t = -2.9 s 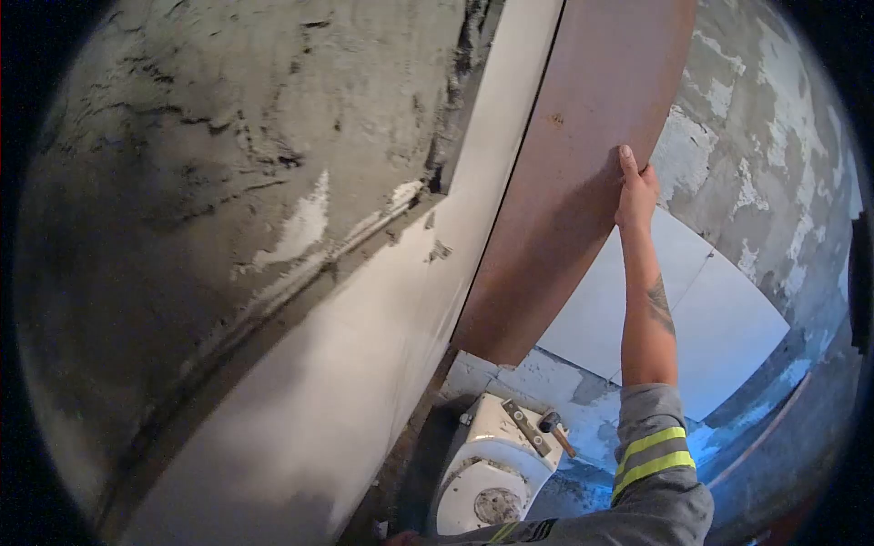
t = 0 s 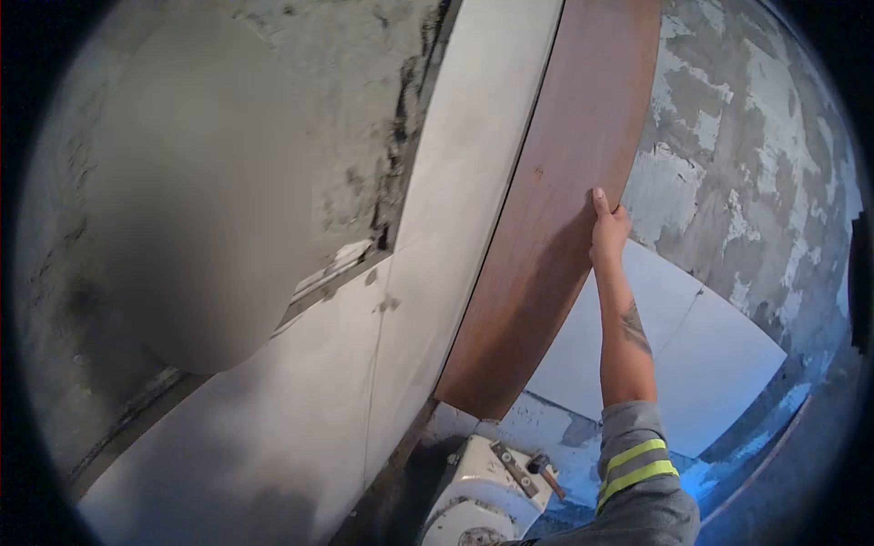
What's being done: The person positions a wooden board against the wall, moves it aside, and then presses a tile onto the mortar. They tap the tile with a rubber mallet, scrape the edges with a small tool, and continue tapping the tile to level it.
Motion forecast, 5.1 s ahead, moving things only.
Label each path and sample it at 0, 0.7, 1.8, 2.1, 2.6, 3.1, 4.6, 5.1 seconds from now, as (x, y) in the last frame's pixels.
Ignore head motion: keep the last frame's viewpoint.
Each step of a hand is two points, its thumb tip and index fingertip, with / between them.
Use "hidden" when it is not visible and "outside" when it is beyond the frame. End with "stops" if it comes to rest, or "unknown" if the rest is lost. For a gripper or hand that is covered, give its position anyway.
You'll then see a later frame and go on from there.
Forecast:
long brown wooden board: hidden (582, 218) (567, 238) (573, 227) (568, 188) (703, 238) hidden hidden

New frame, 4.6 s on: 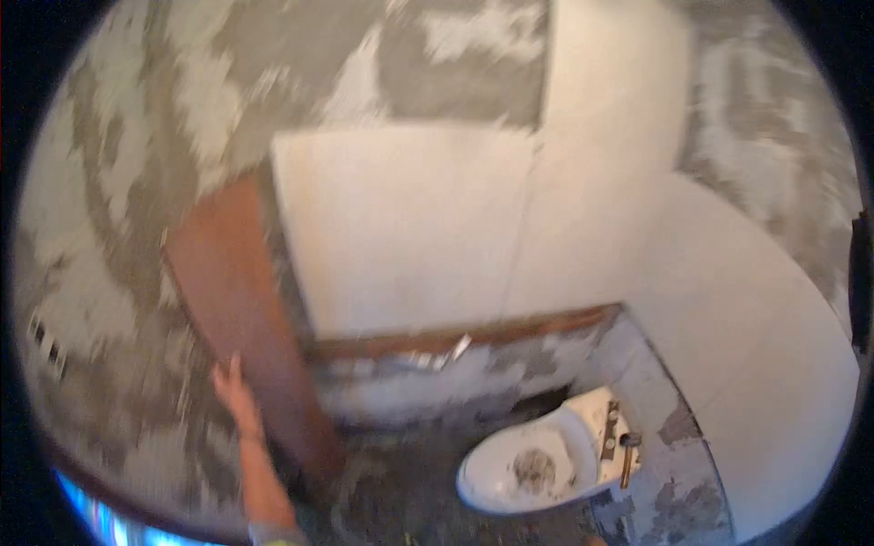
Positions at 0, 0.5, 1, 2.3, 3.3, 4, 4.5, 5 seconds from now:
rubber mallet with wooden handle: (628, 453) (628, 453) (628, 453) (628, 453) (627, 450) (638, 485) (609, 534) (631, 507)
long brown wooden board: (253, 334) (259, 363) (255, 387) (300, 405) stops
white mortar-stained toilet lid: (522, 471) (522, 471) (522, 471) (522, 471) (522, 471) (522, 471) (522, 462) (577, 431)
left hand: (236, 355)/(231, 351) (244, 378)/(240, 379) (235, 359)/(214, 359) (428, 489)/(403, 471) outside (458, 493)/(449, 496) (452, 473)/(462, 478) (576, 421)/(562, 435)
right hand: (561, 507)/(563, 506) outside outside (617, 502)/(614, 505) (617, 474)/(626, 474) (627, 514)/(632, 517) outside (629, 535)/(634, 540)

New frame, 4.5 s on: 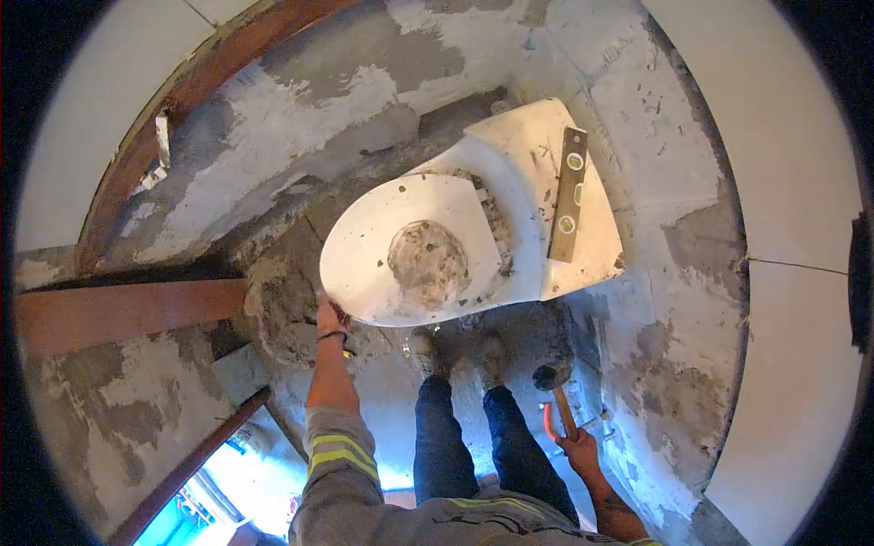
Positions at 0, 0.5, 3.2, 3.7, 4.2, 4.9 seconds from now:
rubber mallet with wooden handle: (559, 394) (592, 382) hidden hidden hidden hidden
white mortar-stained toilet lid: (410, 251) (454, 240) hidden hidden hidden hidden
left hand: (318, 284)/(338, 284) (442, 224)/(424, 245) unknown
right hand: (556, 436)/(568, 437) (579, 431)/(586, 436) unknown

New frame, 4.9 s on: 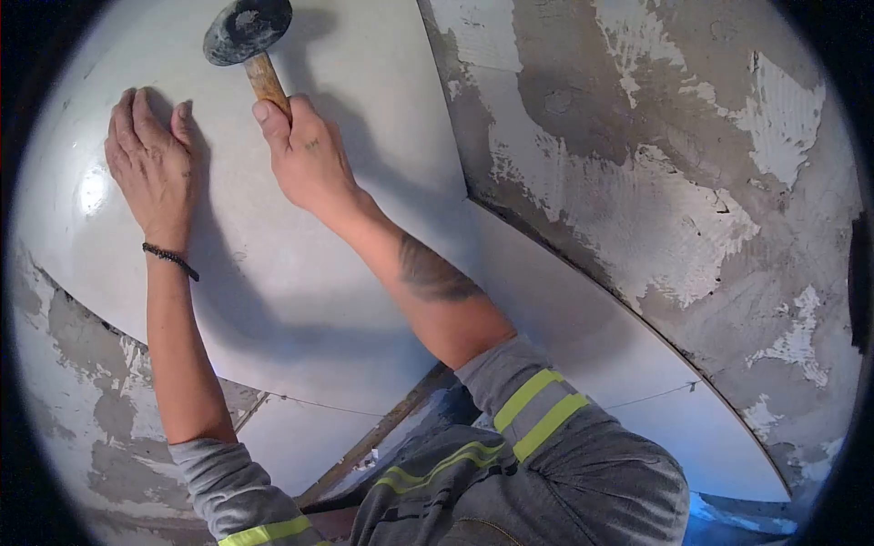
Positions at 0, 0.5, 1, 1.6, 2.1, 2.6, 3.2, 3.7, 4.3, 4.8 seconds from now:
rubber mallet with wooden handle: (258, 61) (251, 77) (231, 78) (162, 112) (161, 121) (148, 175) (167, 165) (235, 233) (199, 239) (133, 225)
left hand: (185, 98)/(145, 82) (175, 110)/(133, 93) (136, 153)/(97, 144) (104, 199)/(64, 201) (113, 216)/(70, 208) (107, 249)/(72, 228) (109, 260)/(72, 251) (270, 324)/(246, 334) (246, 307)/(212, 325) (221, 294)/(186, 317)
right hand: (262, 110)/(284, 123) (252, 117)/(277, 130) (221, 138)/(241, 133) (170, 146)/(201, 155) (174, 160)/(207, 169) (159, 191)/(190, 214) (180, 193)/(210, 213) (239, 260)/(264, 254) (203, 265)/(227, 267) (147, 250)/(172, 252)

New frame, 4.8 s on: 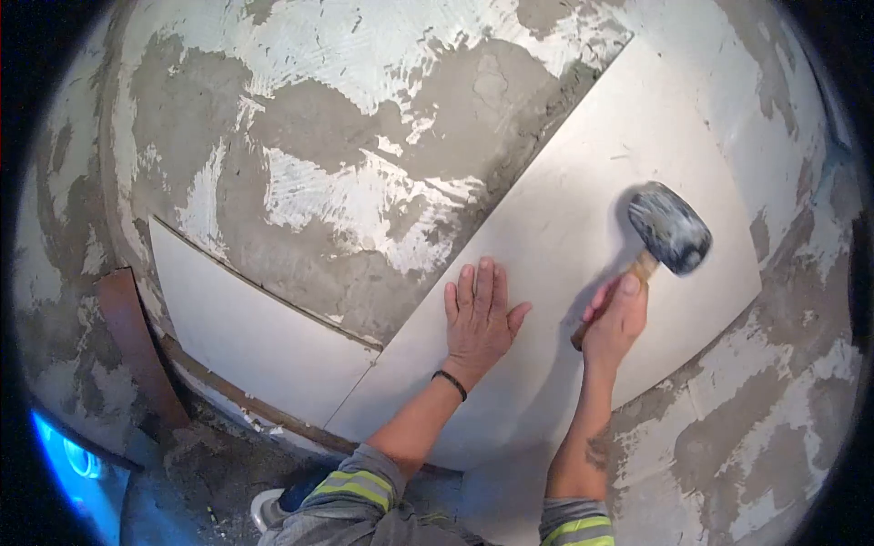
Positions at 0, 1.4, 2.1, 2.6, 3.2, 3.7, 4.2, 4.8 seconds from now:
rubber mallet with wooden handle: (650, 257) (659, 220) (687, 223) (689, 226) (672, 216) (687, 231) (688, 235) (694, 264)
left hand: (525, 302)/(493, 264) (602, 216)/(582, 153) (621, 204)/(605, 141) (633, 196)/(624, 134) unknown
right hand: (639, 280)/(614, 288) (656, 236)/(635, 246) (666, 236)/(646, 246) (666, 235)/(656, 245) (661, 230)/(649, 239) (667, 236)/(649, 245) (673, 252)/(661, 262) (682, 272)/(668, 283)

